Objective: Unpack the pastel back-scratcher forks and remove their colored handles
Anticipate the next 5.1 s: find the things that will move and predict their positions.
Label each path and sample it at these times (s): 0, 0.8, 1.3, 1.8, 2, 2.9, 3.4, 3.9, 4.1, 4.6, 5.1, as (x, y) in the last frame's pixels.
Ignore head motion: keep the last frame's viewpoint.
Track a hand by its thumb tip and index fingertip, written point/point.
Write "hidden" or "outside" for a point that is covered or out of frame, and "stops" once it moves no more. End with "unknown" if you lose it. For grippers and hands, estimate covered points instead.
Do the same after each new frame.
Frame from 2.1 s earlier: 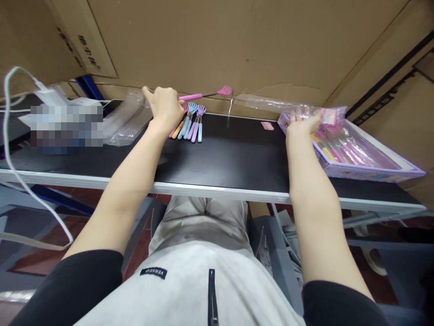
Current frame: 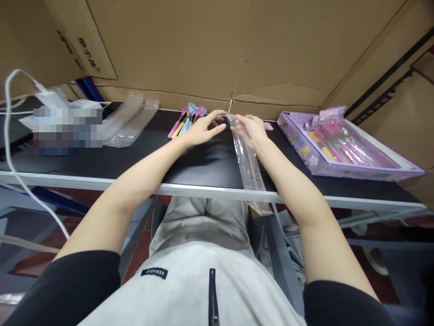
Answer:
clear plastic sleeve: (248, 163) (236, 165) (209, 162) (196, 159) (194, 159) (198, 149) (198, 150) (197, 147) (198, 148) (201, 144) (201, 144)
small pink label card: (234, 120) (226, 117) (225, 116) (224, 120) (228, 116) (258, 122) (267, 123) (265, 125) (265, 124) stops
left hand: (226, 127)/(228, 115) (229, 116)/(222, 116) (217, 121)/(218, 116) (213, 126)/(216, 121) (211, 127)/(215, 122) (202, 121)/(202, 109) (202, 121)/(203, 110) (202, 121)/(203, 110) (203, 121)/(203, 109) (210, 121)/(208, 105) (207, 123)/(209, 105)
right hand: (232, 113)/(244, 115) (224, 113)/(226, 113) (224, 114)/(227, 113) (227, 117)/(235, 117) (232, 114)/(238, 115) unknown

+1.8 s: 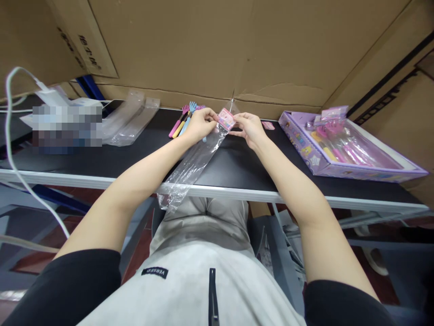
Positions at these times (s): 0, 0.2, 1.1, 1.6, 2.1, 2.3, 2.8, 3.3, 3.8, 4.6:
clear plastic sleeve: (197, 158) (195, 158) (198, 148) (198, 149) (198, 146) (199, 147) (202, 143) (202, 143) (201, 142) (203, 140)
small pink label card: (226, 120) (229, 115) (259, 121) (268, 123) (267, 124) (266, 124) (266, 123) (263, 123) (269, 125) (269, 125)
left hand: (214, 126)/(217, 120) (212, 126)/(216, 121) (203, 120)/(203, 108) (203, 120)/(204, 109) (203, 120)/(204, 109) (204, 120)/(204, 108) (211, 120)/(209, 104) (208, 122)/(210, 104) (212, 117)/(209, 98) (219, 122)/(214, 101)

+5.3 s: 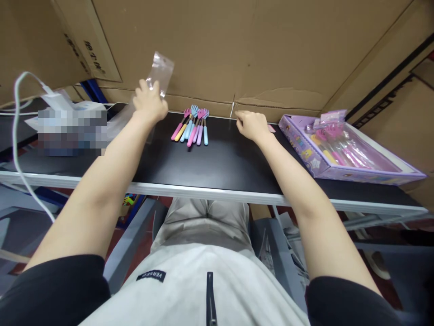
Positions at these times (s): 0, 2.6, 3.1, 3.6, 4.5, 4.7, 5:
clear plastic sleeve: (151, 98) (139, 121) stops
pink back scratcher: hidden hidden hidden hidden (296, 90) (257, 116) (248, 121)
clear plastic sleeve: hidden hidden hidden hidden (321, 78) (271, 110) (256, 120)
small pink label card: hidden hidden hidden hidden (397, 40) (313, 88) (292, 111)
left hand: (176, 99)/(158, 85) (203, 152)/(200, 126) (205, 147)/(200, 125) (207, 146)/(201, 126) (211, 135)/(215, 121) (213, 132)/(217, 128) (214, 133)/(215, 132)
right hand: (239, 119)/(233, 114) (325, 111)/(328, 110) unknown

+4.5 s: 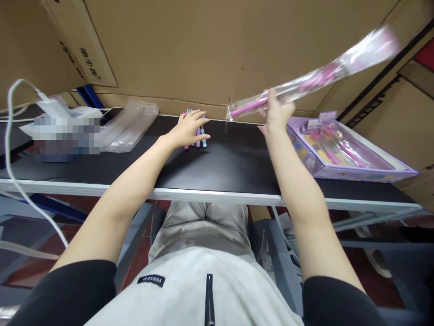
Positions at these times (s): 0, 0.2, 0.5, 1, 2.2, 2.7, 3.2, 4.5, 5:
pink back scratcher: (288, 91) (251, 118) (243, 123) (234, 121) (185, 103) (182, 103) (182, 112) (180, 124) (177, 130)
clear plastic sleeve: (312, 80) (265, 111) (251, 121) (249, 120) hidden hidden hidden (240, 148) (233, 160)
small pink label card: (381, 43) (304, 89) (285, 112) (286, 111) hidden hidden hidden (260, 111) (226, 119)
left hand: (207, 137)/(211, 123) (209, 134)/(212, 130) (209, 135)/(210, 134) (206, 127)/(208, 129) (197, 106)/(187, 96) (201, 110)/(186, 99) (189, 110)/(187, 109) (187, 125)/(183, 123) (208, 118)/(210, 126)
right hand: (269, 87)/(270, 91) (240, 108)/(243, 114) (239, 108)/(239, 117) (256, 100)/(249, 110) unknown

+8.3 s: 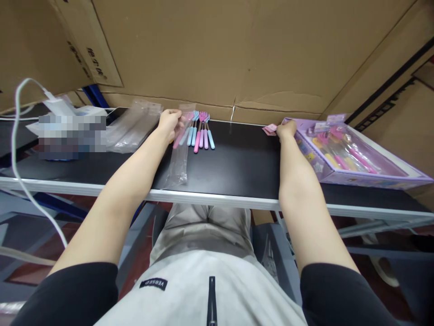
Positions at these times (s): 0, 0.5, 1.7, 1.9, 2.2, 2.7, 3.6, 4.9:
clear plastic sleeve: hidden (181, 150) (206, 120) (190, 114) (184, 119) (144, 117) (138, 123) (138, 127)
right hand: (280, 130)/(280, 124) (248, 120)/(246, 109) (222, 128)/(225, 106) (221, 132)/(219, 112) (221, 135)/(215, 122) (221, 134)/(216, 126) (221, 134)/(215, 126) (216, 135)/(210, 132)

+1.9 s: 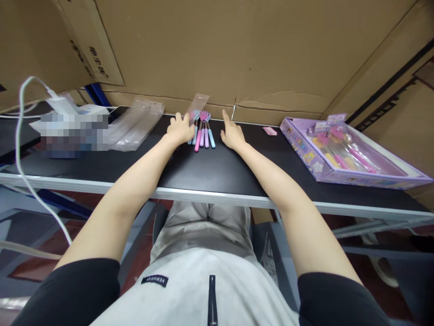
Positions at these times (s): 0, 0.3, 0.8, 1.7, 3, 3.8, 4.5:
clear plastic sleeve: (191, 113) (185, 118) (145, 116) (140, 121) stops
left hand: (195, 128)/(191, 116) (189, 129)/(182, 121) (171, 120)/(157, 110) (151, 131)/(140, 119) (182, 126)/(178, 129) (186, 126)/(183, 127) (187, 121)/(182, 124)
right hand: (222, 131)/(220, 111) (222, 134)/(216, 121) (222, 133)/(217, 125) (222, 133)/(216, 125) (217, 134)/(211, 130) (214, 136)/(207, 134) (215, 136)/(208, 134)

